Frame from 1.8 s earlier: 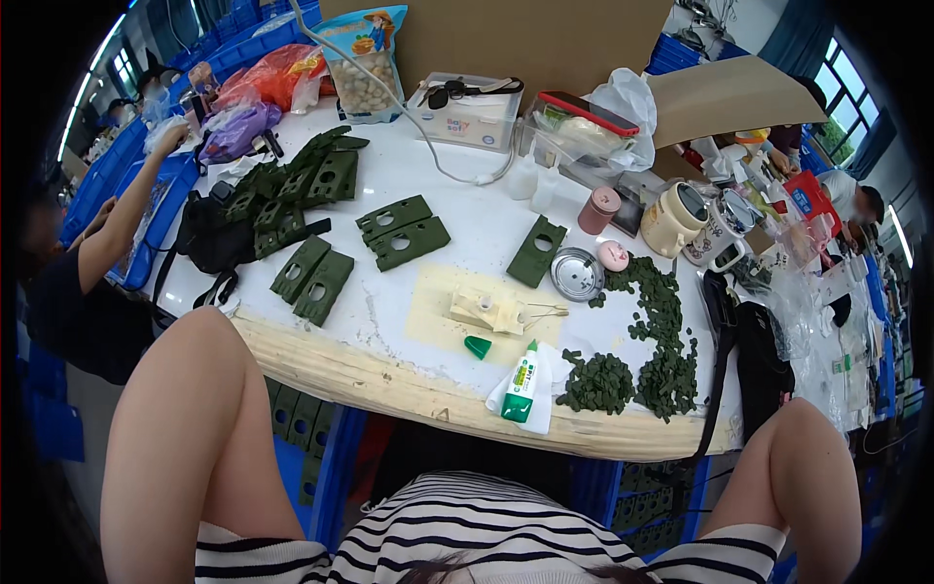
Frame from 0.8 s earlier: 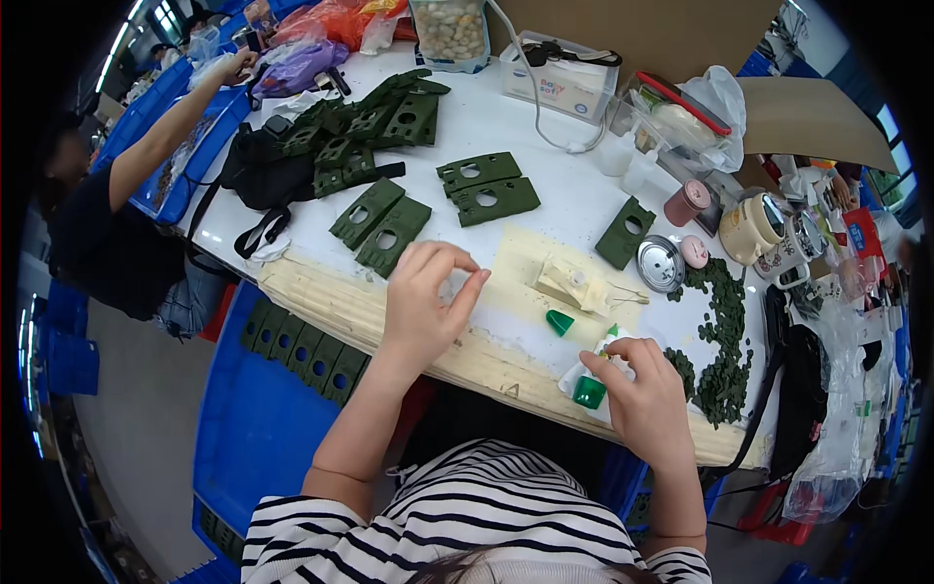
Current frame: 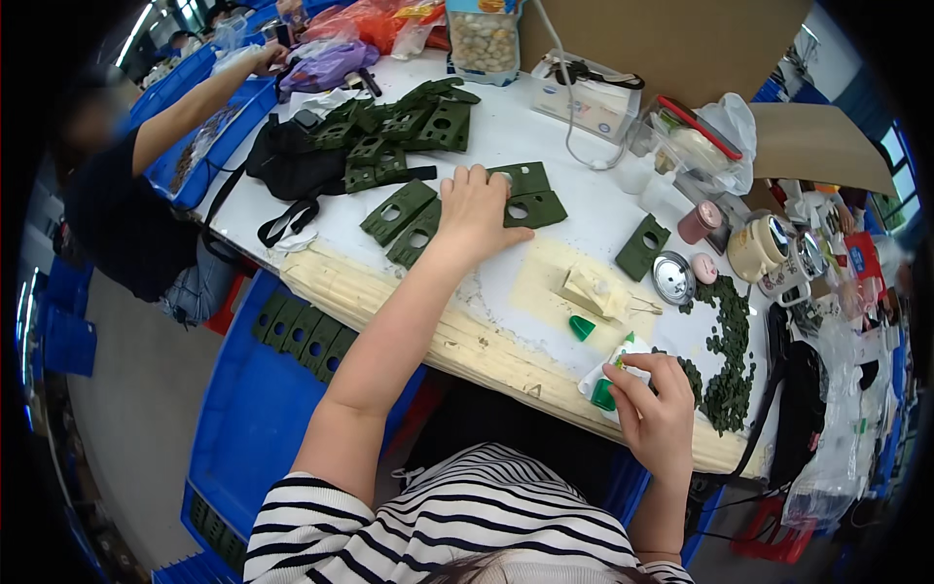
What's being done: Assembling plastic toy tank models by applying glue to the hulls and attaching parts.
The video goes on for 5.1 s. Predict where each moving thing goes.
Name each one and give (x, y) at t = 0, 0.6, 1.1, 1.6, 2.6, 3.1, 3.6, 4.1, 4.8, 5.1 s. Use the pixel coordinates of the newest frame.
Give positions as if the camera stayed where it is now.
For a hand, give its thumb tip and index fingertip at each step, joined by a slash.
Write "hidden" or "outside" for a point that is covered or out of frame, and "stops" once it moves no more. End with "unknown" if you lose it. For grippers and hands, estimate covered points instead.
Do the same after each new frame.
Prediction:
green plastic tank hull: (525, 210) (569, 365) (577, 360) (557, 338) (576, 335) (575, 340) (576, 342) (581, 348) stops
small green plastic hatch piece: hidden hidden hidden hidden (670, 337) (645, 348) (645, 346) (635, 344) (625, 341) (620, 339)
left hand: (524, 237)/(502, 198) (532, 380)/(553, 324) (581, 401)/(588, 322) (565, 373)/(566, 299) (586, 371)/(587, 297) (586, 373)/(588, 301) (590, 378)/(591, 306) (595, 383)/(598, 314) (597, 385)/(602, 318) unknown
right hand: (616, 388)/(616, 370) (583, 391)/(617, 333) (648, 389)/(669, 345) (692, 304)/(694, 299) (680, 338)/(671, 323) (647, 360)/(646, 335) (650, 354)/(648, 339) (639, 355)/(640, 342) (629, 350)/(627, 344) (628, 348)/(624, 345)

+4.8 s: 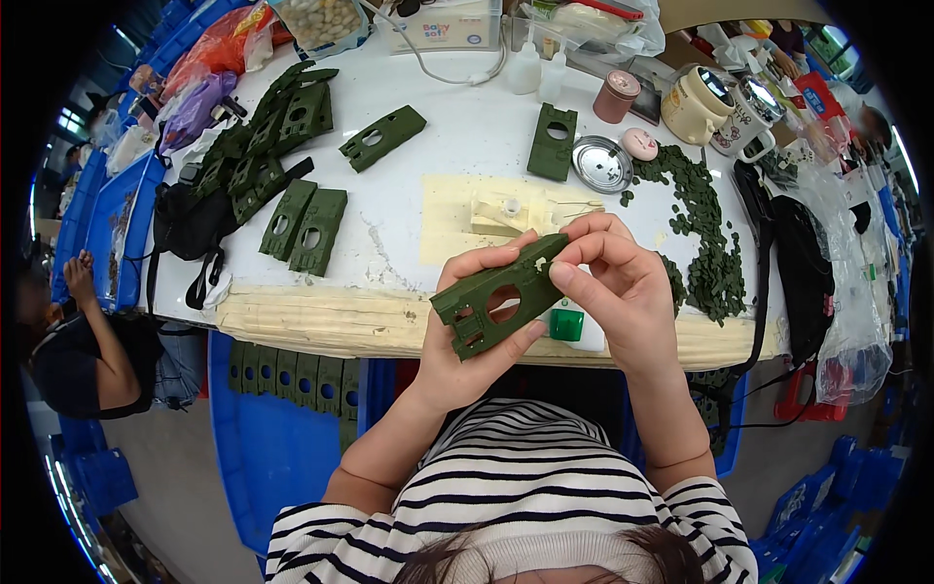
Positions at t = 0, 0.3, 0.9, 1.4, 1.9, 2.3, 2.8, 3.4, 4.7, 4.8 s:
green plastic tank hull: (504, 295) (503, 298) (502, 302) (495, 297) (511, 296) (532, 303) (549, 327) stops
small green plastic hatch piece: hidden hidden hidden hidden hidden (620, 281) (597, 281) (566, 300) hidden hidden
right hand: (558, 275)/(555, 268) (556, 274)/(552, 270) (552, 282)/(555, 276) (638, 261)/(644, 259) (625, 259)/(630, 252) (629, 276)/(629, 268) (608, 283)/(594, 265) (583, 311)/(574, 289) (554, 314)/(561, 304) (553, 314)/(560, 304)

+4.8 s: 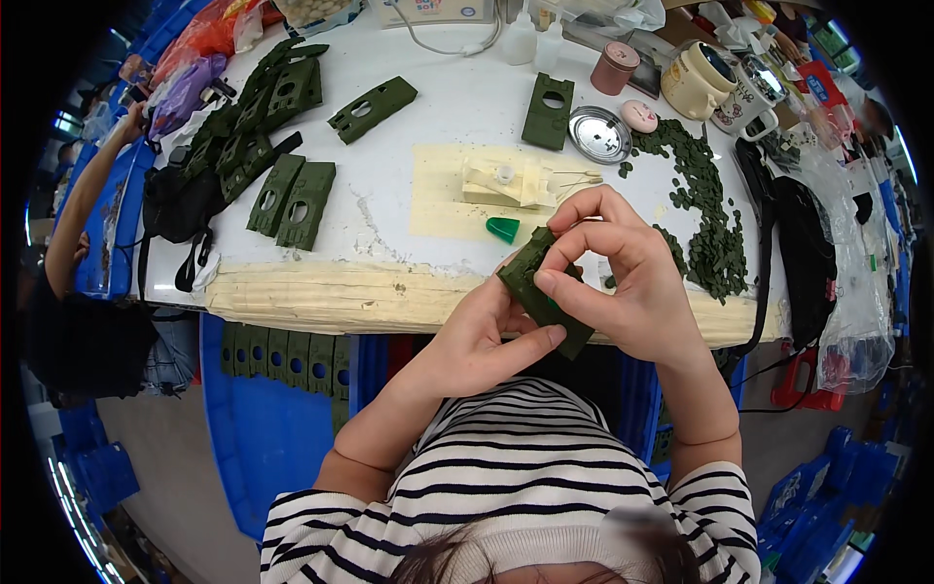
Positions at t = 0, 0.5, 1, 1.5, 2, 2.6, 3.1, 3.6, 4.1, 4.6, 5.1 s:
green plastic tank hull: (543, 295) (540, 295) (553, 307) (554, 313) (548, 365) (486, 271) (485, 272) (486, 263) (506, 233) (505, 248) (499, 245)
small green plastic hatch piece: hidden hidden hidden hidden hidden hidden hidden (699, 226) (598, 283) (569, 283) hidden
right hand: (549, 283)/(556, 274) (550, 285)/(561, 275) (552, 292)/(570, 278) (554, 294)/(576, 277) (595, 380)/(552, 293) (664, 265)/(672, 235) (699, 244)/(700, 238) (707, 232)/(708, 223) (614, 304)/(614, 287) (573, 292)/(583, 275) (571, 292)/(575, 273)

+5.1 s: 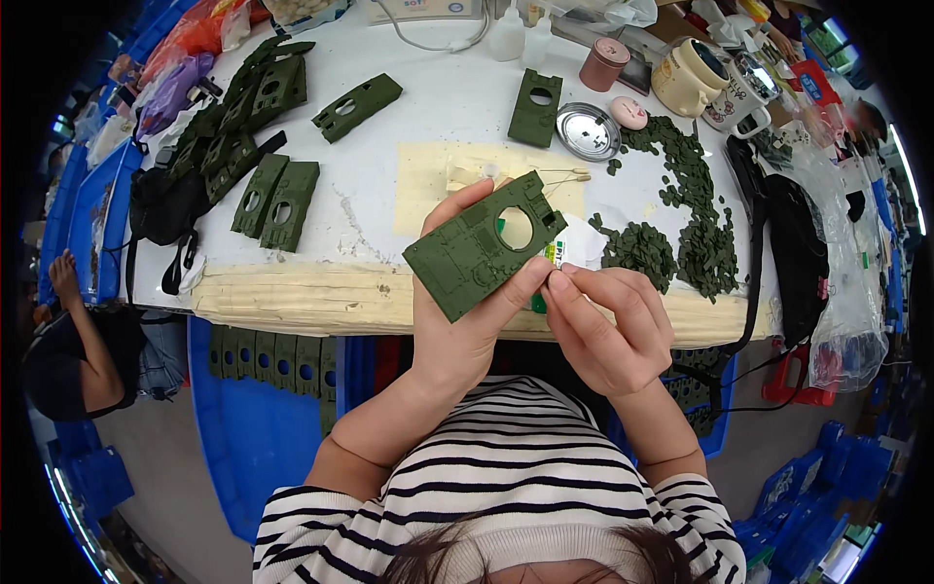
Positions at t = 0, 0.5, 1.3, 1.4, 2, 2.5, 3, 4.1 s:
green plastic tank hull: (483, 245) (462, 240) (445, 235) (442, 229) (471, 231) stops
small green plastic hatch piece: hidden hidden (570, 264) (579, 259) (571, 267) (544, 284) (534, 283) (526, 277)
left hand: (544, 265)/(489, 189) (522, 257)/(464, 185) (495, 255)/(450, 184) (468, 242)/(453, 181) (477, 264)/(476, 185) unknown
right hand: (557, 293)/(560, 273) (693, 234)/(695, 223) (578, 265)/(571, 260) (586, 265)/(576, 249) (581, 279)/(581, 265) (550, 297)/(559, 286) (543, 291)/(553, 281) (542, 285)/(554, 274)

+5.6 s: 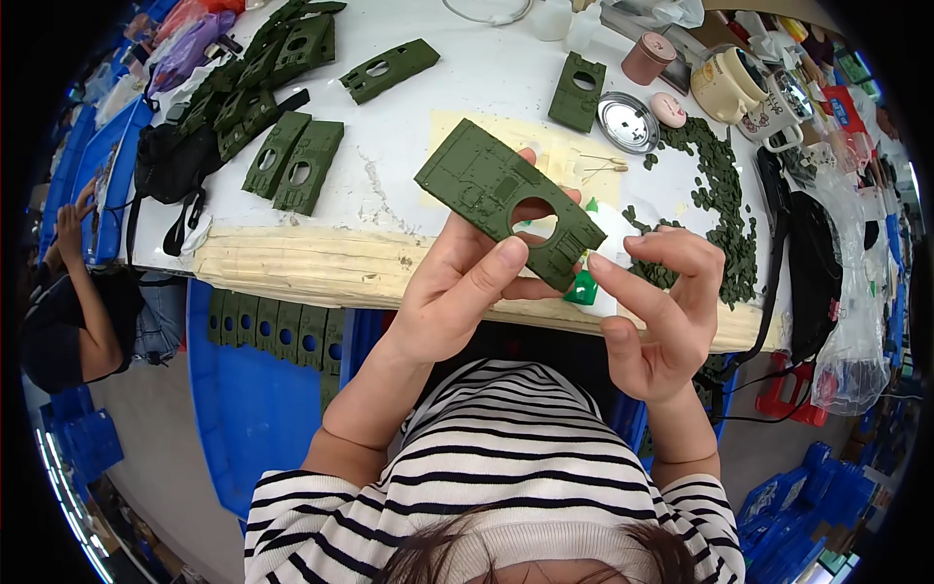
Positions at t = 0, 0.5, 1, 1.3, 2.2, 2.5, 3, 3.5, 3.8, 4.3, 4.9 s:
green plastic tank hull: (508, 203) (512, 206) (563, 257) (563, 260) (568, 238) (494, 226) (354, 182) stops
left hand: (513, 234)/(522, 156) (520, 238)/(526, 160) (532, 256)/(569, 217) (538, 265)/(570, 228) (559, 348)/(506, 189) (493, 291)/(430, 189) (359, 214)/(325, 166) (693, 397)/(676, 383) (706, 400)/(668, 378) (696, 427)/(662, 393) (542, 258)/(533, 227)
right hand: (582, 320)/(588, 266) (573, 339)/(582, 265) (632, 247)/(617, 197) (611, 238)/(600, 191) (608, 229)/(612, 181) (541, 234)/(557, 171) (500, 399)/(487, 367) outside outside outside (461, 558)/(473, 531)

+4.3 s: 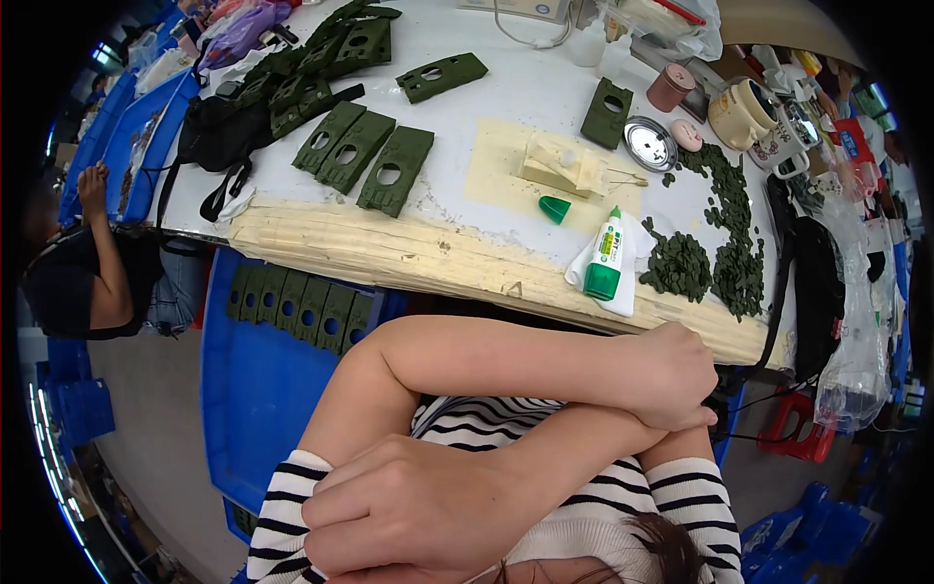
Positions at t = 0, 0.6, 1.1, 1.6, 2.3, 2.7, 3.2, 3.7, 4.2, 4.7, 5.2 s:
green plastic tank hull: (441, 77) (441, 77) (432, 74) (576, 261) (552, 225) (538, 220) (556, 228) (561, 235) (571, 242) stops
small green plastic hatch piece: hidden hidden hidden hidden hidden hidden (660, 227) (653, 234) (643, 234) (632, 230) (623, 225)
left hand: (704, 426)/(671, 395) (570, 246)/(563, 219) (417, 100)/(407, 64) (535, 294)/(578, 204) (561, 269)/(540, 180) (553, 260)/(524, 171) (571, 267)/(547, 182) (581, 279)/(553, 192) (592, 284)/(571, 202) (597, 289)/(579, 210) (594, 290)/(578, 213)
right hand: outside/(370, 557) (479, 522)/(493, 496) (601, 382)/(603, 370) (604, 306)/(628, 221) (684, 187)/(686, 181) (681, 185)/(688, 184) (665, 241)/(663, 214) (659, 237)/(654, 220) (654, 237)/(652, 224) (637, 242)/(639, 233) (629, 239)/(631, 233)

